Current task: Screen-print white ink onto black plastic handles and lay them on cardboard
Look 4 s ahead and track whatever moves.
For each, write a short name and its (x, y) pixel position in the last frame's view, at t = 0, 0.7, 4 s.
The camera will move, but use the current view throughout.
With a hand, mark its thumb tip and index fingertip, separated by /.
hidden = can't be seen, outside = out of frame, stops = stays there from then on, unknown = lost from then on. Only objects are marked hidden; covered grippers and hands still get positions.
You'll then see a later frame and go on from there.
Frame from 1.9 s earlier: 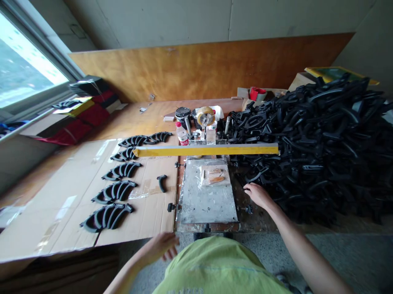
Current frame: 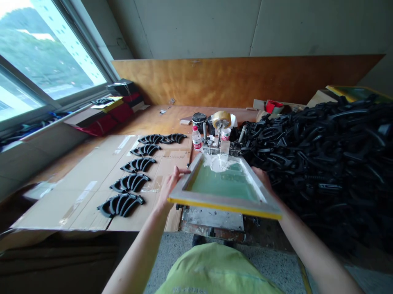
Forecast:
screen-printing frame with yellow edge: (222, 185) (219, 196) (221, 190)
small ink squeegee: (225, 148) (219, 161) (214, 144)
left hand: (179, 169)/(190, 172) (193, 197)/(192, 190) (185, 173)/(193, 175)

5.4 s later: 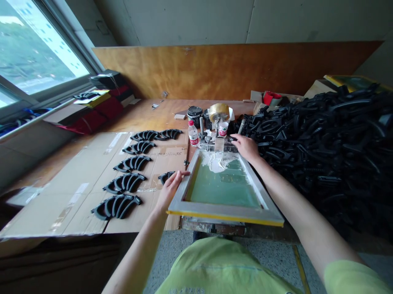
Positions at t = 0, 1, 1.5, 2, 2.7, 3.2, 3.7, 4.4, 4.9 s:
screen-printing frame with yellow edge: (222, 185) (230, 151) (230, 151) (223, 180) (218, 194) (219, 195) (229, 151) stops
small ink squeegee: (219, 146) (219, 146) (219, 146) (219, 146) (213, 177) (213, 162) (219, 139) stops
black plastic handle: hidden hidden (233, 172) hidden hidden hidden (222, 175) hidden hidden
right hand: (234, 142)/(233, 136) (250, 175)/(250, 172) (237, 178)/(235, 170) (242, 168)/(237, 167) (223, 178)/(222, 180) (218, 167)/(214, 161) (234, 171)/(232, 165) (269, 150)/(269, 150) unknown

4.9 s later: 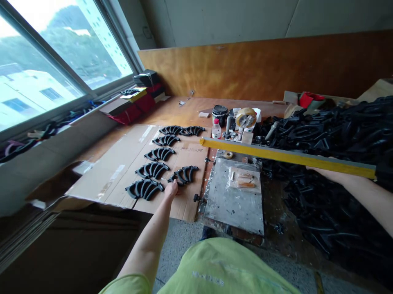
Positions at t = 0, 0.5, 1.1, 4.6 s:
screen-printing frame with yellow edge: (261, 153) (261, 153) (252, 180) (253, 181)
black plastic handle: hidden (249, 180) hidden (176, 181)

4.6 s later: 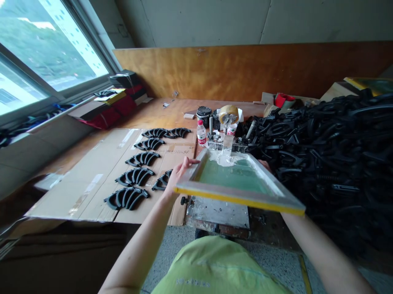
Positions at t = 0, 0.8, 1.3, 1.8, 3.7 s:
screen-printing frame with yellow edge: (232, 177) (224, 194) (226, 195) (241, 154) (236, 167)
small ink squeegee: (228, 145) (223, 177) (224, 153) (227, 142) (227, 142)
left hand: (189, 160)/(199, 163) (198, 189)/(197, 183) (197, 184)/(196, 178) (190, 148)/(195, 149) (197, 171)/(198, 170)

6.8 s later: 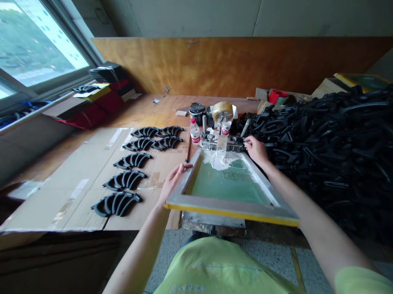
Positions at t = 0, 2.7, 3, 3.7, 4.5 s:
screen-printing frame with yellow edge: (225, 184) (233, 157) stops
white tissue: hidden hidden (237, 131) (246, 189) (223, 190)

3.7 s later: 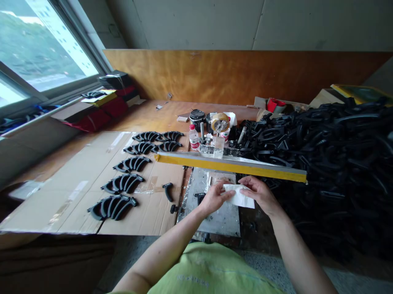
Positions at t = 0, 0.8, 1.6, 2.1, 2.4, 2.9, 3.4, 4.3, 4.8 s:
white tissue: (240, 195) (218, 196) (247, 205) (243, 204) (241, 203) (229, 196) (236, 199) (228, 197) (234, 211)
clear plastic bottle with red cap: (194, 137) (194, 137) (194, 137) (192, 135) (195, 154) (205, 210) (214, 204) (172, 182) (189, 141)
left hand: (235, 193)/(235, 185) (212, 197)/(210, 201) unknown
right hand: (240, 190)/(239, 182) (220, 194)/(220, 193) (251, 202)/(255, 196) unknown

